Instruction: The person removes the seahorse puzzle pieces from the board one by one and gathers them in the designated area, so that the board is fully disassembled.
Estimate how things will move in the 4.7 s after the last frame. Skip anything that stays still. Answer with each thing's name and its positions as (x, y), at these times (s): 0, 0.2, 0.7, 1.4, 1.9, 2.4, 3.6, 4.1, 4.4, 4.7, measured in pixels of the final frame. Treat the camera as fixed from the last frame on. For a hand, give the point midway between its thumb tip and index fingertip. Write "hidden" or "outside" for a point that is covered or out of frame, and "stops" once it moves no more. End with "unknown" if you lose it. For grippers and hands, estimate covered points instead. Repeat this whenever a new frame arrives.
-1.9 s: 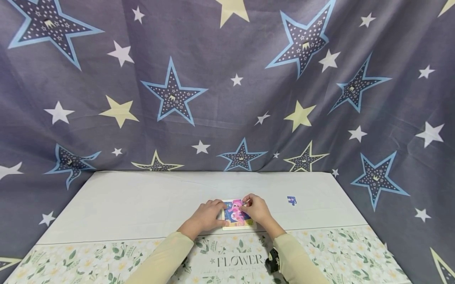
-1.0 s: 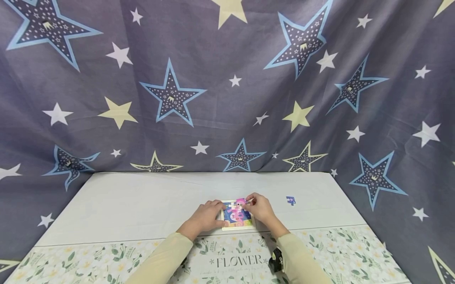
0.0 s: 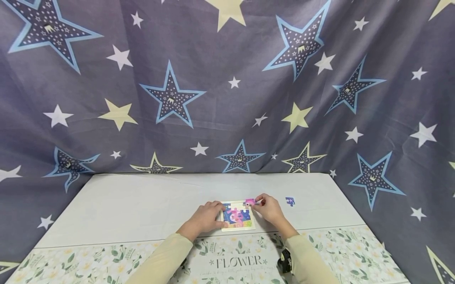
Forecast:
pink puzzle piece: (250, 202) (252, 203) (258, 202) (267, 202) (273, 202) (277, 202) stops
right hand: (249, 203) (252, 204) (258, 203) (267, 203) (273, 203) (277, 202) stops

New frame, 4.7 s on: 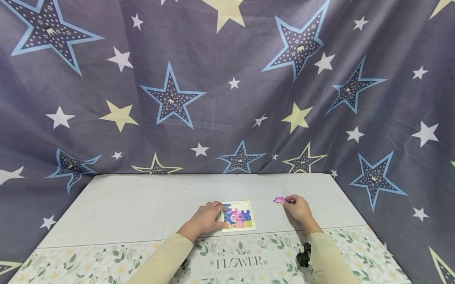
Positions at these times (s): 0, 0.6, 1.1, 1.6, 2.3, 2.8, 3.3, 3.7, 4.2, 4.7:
right hand: (280, 202) (280, 201) (280, 202) (280, 202) (277, 201) (270, 200) (262, 200) (254, 202) (246, 204) (239, 205)

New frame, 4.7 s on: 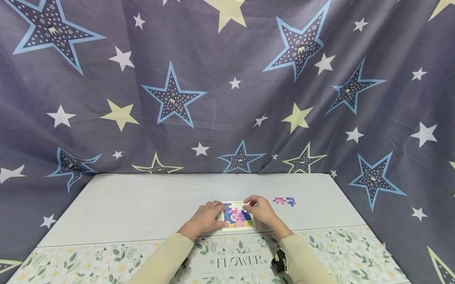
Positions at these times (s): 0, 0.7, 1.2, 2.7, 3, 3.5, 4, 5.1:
right hand: (239, 204) (231, 205) (227, 207) stops

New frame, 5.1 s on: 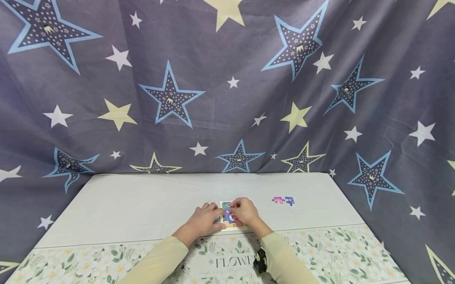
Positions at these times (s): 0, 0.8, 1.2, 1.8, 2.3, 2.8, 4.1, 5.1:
blue and green corner puzzle piece: (226, 206) (226, 206) (227, 205) (231, 202) (236, 201) (240, 200) (257, 200) (266, 200)
right hand: (225, 208) (224, 207) (226, 205) (231, 203) (235, 202) (240, 202) (256, 201) (265, 200)

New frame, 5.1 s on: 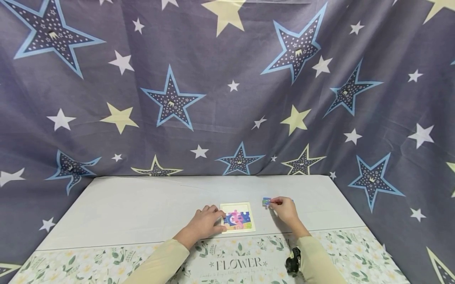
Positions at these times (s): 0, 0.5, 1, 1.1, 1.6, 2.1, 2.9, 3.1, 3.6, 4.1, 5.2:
right hand: (266, 203) (267, 202) (267, 203) (267, 203) (267, 203) (267, 203) (266, 203) (266, 203) (266, 204) (266, 203) (250, 212)

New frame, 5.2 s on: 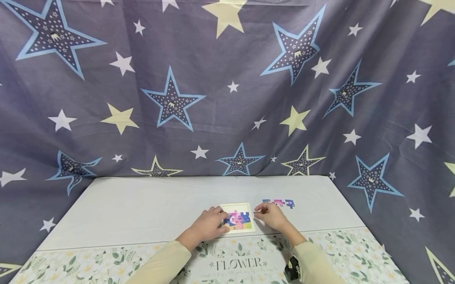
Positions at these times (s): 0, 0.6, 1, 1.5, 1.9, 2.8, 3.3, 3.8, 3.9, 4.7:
left hand: (225, 222) (233, 224) stops
right hand: (250, 212) (244, 214) stops

